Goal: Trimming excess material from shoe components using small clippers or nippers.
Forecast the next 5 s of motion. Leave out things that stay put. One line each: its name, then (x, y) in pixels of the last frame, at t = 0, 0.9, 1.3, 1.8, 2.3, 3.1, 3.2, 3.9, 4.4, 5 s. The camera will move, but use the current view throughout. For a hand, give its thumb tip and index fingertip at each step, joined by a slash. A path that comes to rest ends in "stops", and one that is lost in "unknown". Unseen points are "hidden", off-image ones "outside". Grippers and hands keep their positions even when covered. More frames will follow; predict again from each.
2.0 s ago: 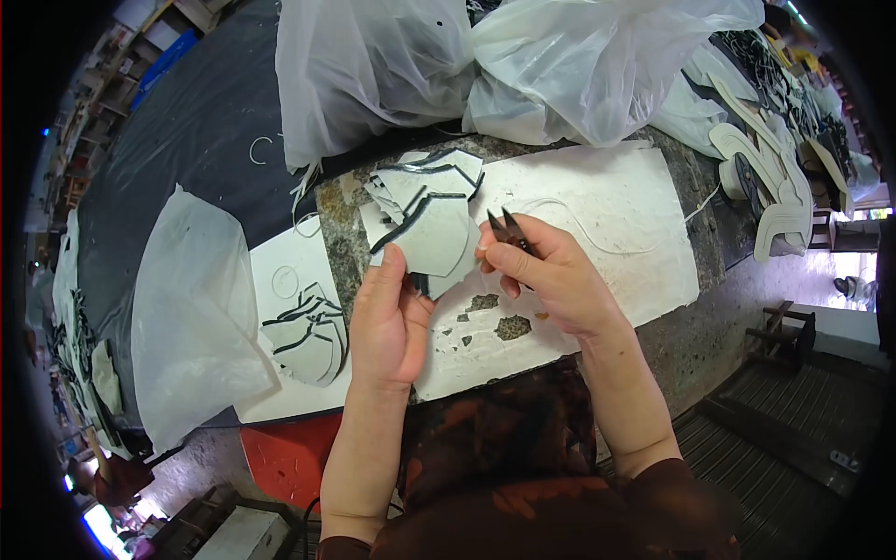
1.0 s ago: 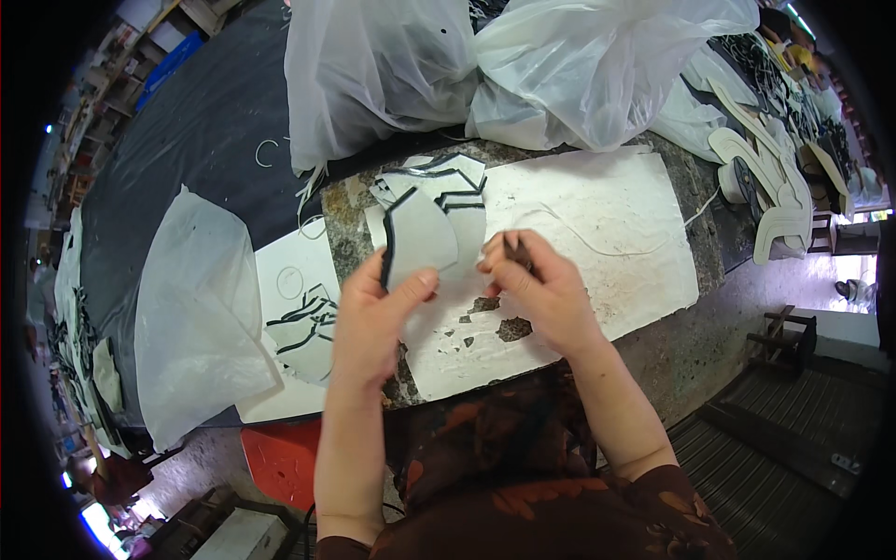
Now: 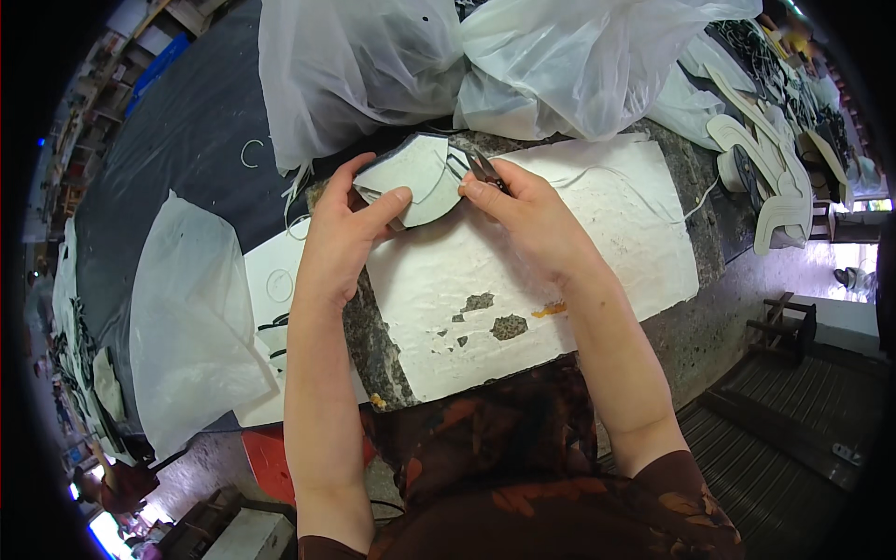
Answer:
dark metal thread snips: (486, 172) (547, 330) (554, 310) (570, 320) (563, 329) (557, 331) (557, 334) (542, 391) (542, 396) (594, 401)
pale grey shoe panel with black edge: (407, 171) (465, 330) (481, 349) (483, 361) (480, 361) (491, 362) (491, 360) (473, 355) stops
stack of black-edged grey shoe panels: (420, 189) (474, 348) (490, 364) (479, 355) (473, 352) (483, 350) (483, 348) (467, 332) stops
thin white tape strip: (602, 169) (586, 215) (594, 219) (592, 217) (593, 221) (591, 222) (591, 221) (596, 264) (599, 308) (586, 317)
left hand: (409, 187)/(375, 158) (463, 358)/(428, 310) (486, 399)/(453, 315) (483, 402)/(452, 324) (458, 402)/(410, 315) (474, 400)/(474, 329) (473, 401)/(473, 330) (494, 423)/(479, 377) (458, 416)/(451, 414) (428, 408)/(443, 407)
right hand: (463, 182)/(454, 184) (522, 336)/(514, 336) (534, 317)/(518, 300) (545, 325)/(530, 310) (540, 334)/(525, 321) (534, 338)/(521, 319) (533, 343)/(521, 322) (519, 405)/(513, 391) (505, 423)/(507, 405) (533, 396)/(512, 369)

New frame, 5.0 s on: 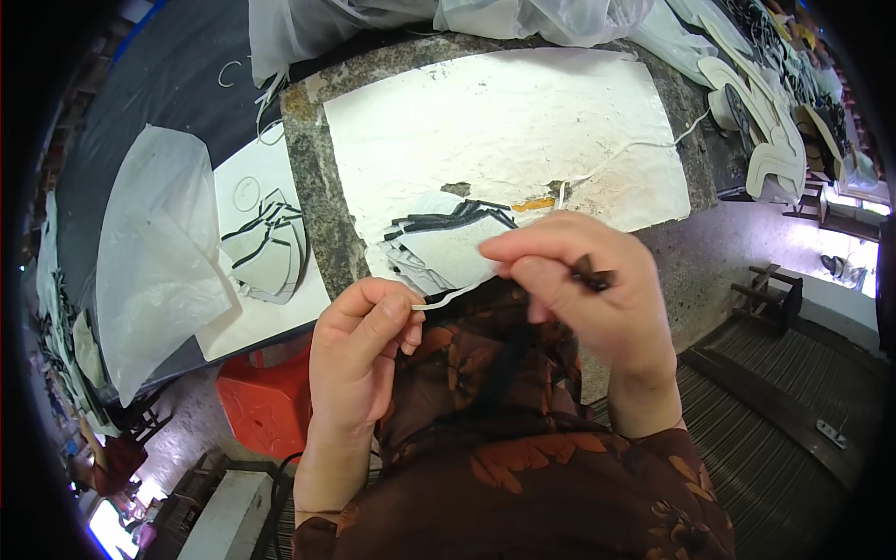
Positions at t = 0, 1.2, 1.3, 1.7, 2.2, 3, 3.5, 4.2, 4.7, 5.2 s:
dark metal thread snips: (589, 277) (462, 232) (463, 231) (454, 229) (444, 229) (473, 207) (496, 197) (501, 212) (515, 216) (521, 209)
thin white tape strip: (574, 182) (565, 166) (565, 163) (567, 155) (567, 157) (574, 147) (579, 148) (584, 144) stops
left hand: (392, 296)/(410, 297) (445, 300)/(446, 275) (445, 300)/(447, 274) (438, 295)/(445, 269) (434, 295)/(444, 269) (436, 291)/(445, 260) (436, 286)/(434, 243) (430, 295)/(449, 242) (431, 300)/(460, 245) (433, 298)/(463, 246)
right hand: (515, 272)/(489, 234) (438, 245)/(447, 232) (441, 242)/(450, 229) (440, 238)/(449, 228) (441, 239)/(451, 229) (456, 215)/(458, 198) (473, 210)/(474, 197) (491, 222)/(490, 207) (505, 232)/(505, 214) (514, 227)/(512, 216)

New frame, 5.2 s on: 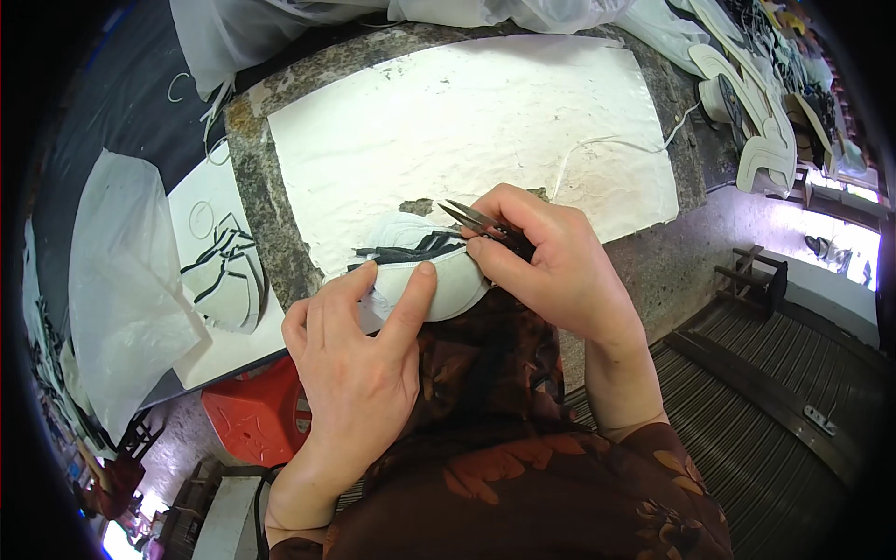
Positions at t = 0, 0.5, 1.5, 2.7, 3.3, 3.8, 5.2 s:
dark metal thread snips: (490, 228) (502, 228) (514, 217) (467, 291) (461, 295) (460, 293) (509, 255)
pale grey shoe panel with black edge: (441, 283) (435, 282) (430, 277) (411, 332) (413, 332) (418, 332) (444, 323)
thin white tape strip: (570, 151) (576, 143) (567, 142) (588, 185) (595, 183) (593, 185) (605, 181)
left hand: (399, 328)/(426, 274) (393, 321)/(397, 256) (386, 298)/(372, 271) (405, 328)/(411, 298) (414, 324)/(416, 294) (421, 322)/(423, 286) (402, 308)/(420, 295)
right hand: (483, 249)/(480, 236) (477, 247)/(481, 233) (466, 245)/(477, 226) (499, 294)/(452, 270) (461, 321)/(458, 280) (460, 315)/(454, 279) (468, 296)/(478, 291)

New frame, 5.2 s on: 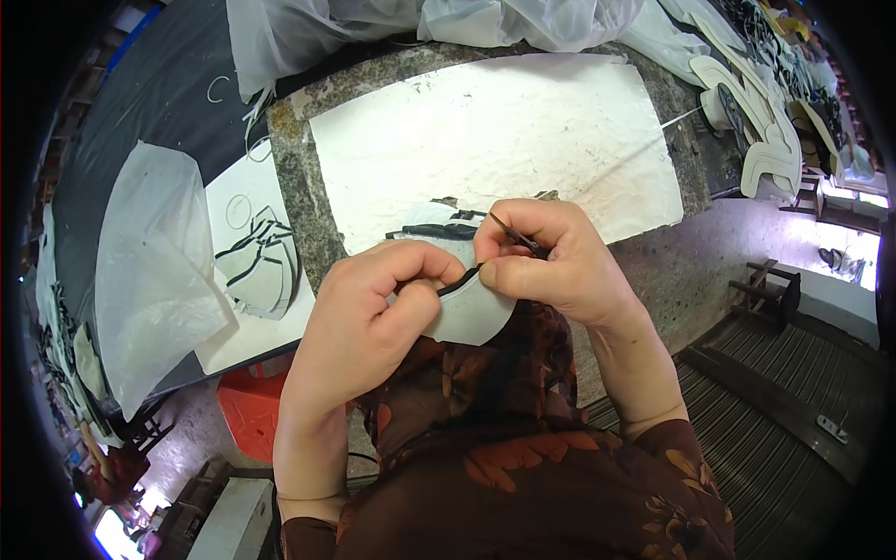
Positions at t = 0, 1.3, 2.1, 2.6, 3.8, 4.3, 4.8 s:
dark metal thread snips: (522, 239) (531, 240) (507, 314) (489, 362) (520, 257) (466, 244) (460, 244)
pale grey shoe panel with black edge: (463, 308) (480, 313) (269, 281) stops
thin white tape strip: (602, 175) (600, 178) (572, 190) (584, 196) (550, 160) (542, 152) (547, 152)
left hand: (427, 285)/(443, 277) (452, 304)/(445, 304) (244, 270)/(224, 231) (438, 295)/(432, 285) (425, 305)/(432, 276) (430, 308)/(440, 276) (424, 304)/(438, 279)
right hand: (486, 276)/(494, 271) (487, 270)/(497, 274) (491, 317)/(472, 301) (488, 355)/(455, 340) (473, 263)/(478, 251) (450, 247)/(459, 241) (449, 247)/(457, 242)

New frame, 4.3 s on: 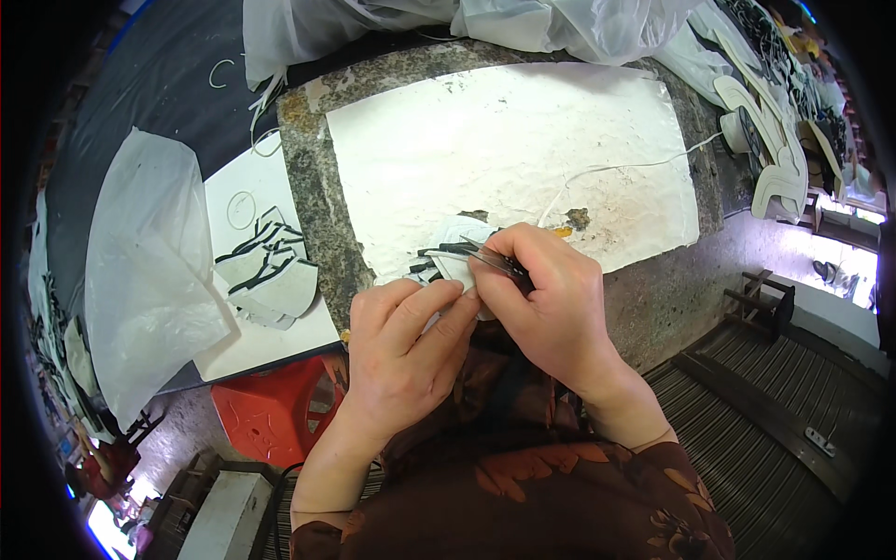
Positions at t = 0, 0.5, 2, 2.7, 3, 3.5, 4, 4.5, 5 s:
dark metal thread snips: (501, 263) (494, 263) (538, 262) (557, 264) (557, 265) (563, 259) (546, 248) (561, 242) (566, 237)
thin white tape strip: (585, 172) (589, 172) (621, 176) (636, 184) (634, 186) (636, 184) (635, 181) (643, 181) (644, 182)
left hand: (457, 326)/(471, 296) (449, 321)/(467, 297) (454, 314)/(463, 262) (456, 314)/(471, 265) (456, 321)/(485, 268) (450, 322)/(498, 267) stops
right hand: (484, 265)/(493, 260) (482, 266)/(492, 260) (513, 260)/(524, 256) (535, 262)/(543, 261) (538, 263)/(546, 262) (548, 260)/(555, 255) (540, 256)/(545, 246) (535, 254)/(546, 246) (537, 254)/(553, 247)

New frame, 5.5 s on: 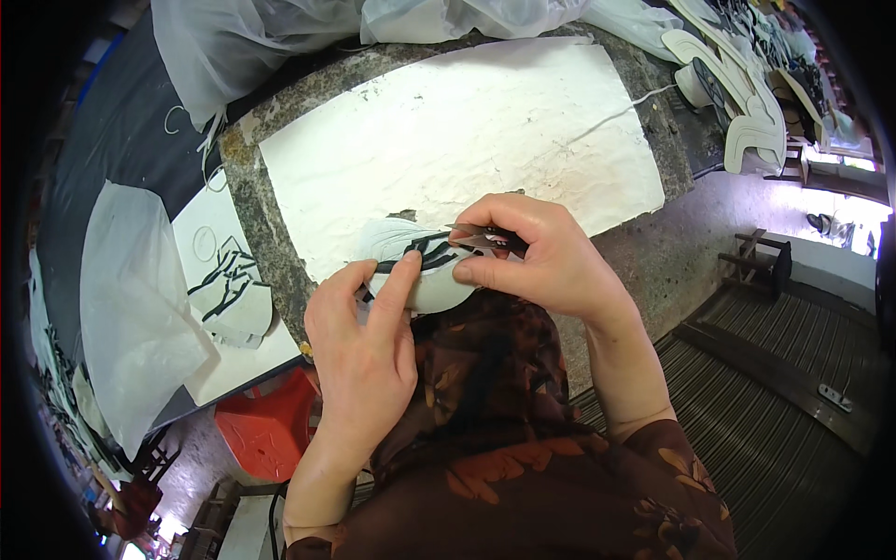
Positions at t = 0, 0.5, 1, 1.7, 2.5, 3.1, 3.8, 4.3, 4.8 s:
dark metal thread snips: (490, 239) (483, 217) (491, 217) (526, 208) (475, 273) (448, 256) (458, 255) (492, 245) (435, 357)
pale grey shoe panel with black edge: (435, 283) (430, 273) (417, 270) (444, 295) (395, 310) (401, 314) (430, 312) (412, 327) (223, 320)
thin white tape strip: (582, 137) (568, 140) (584, 132) (606, 131) (588, 139) (577, 138) (586, 142) (585, 145) (546, 193)
left hand: (393, 320)/(410, 262) (399, 308)/(396, 242) (425, 273)/(406, 246) (326, 323)/(368, 244) (389, 272)/(389, 271) (389, 289)/(389, 271) (431, 276)/(432, 261) (407, 309)/(409, 289) (296, 344)/(271, 269)
right hand: (464, 274)/(464, 238) (455, 249)/(456, 233) (457, 249)/(455, 238) (482, 255)/(480, 228) (496, 269)/(472, 257) (477, 250)/(453, 235) (456, 279)/(451, 241) (459, 273)/(456, 246) (451, 343)/(417, 335)

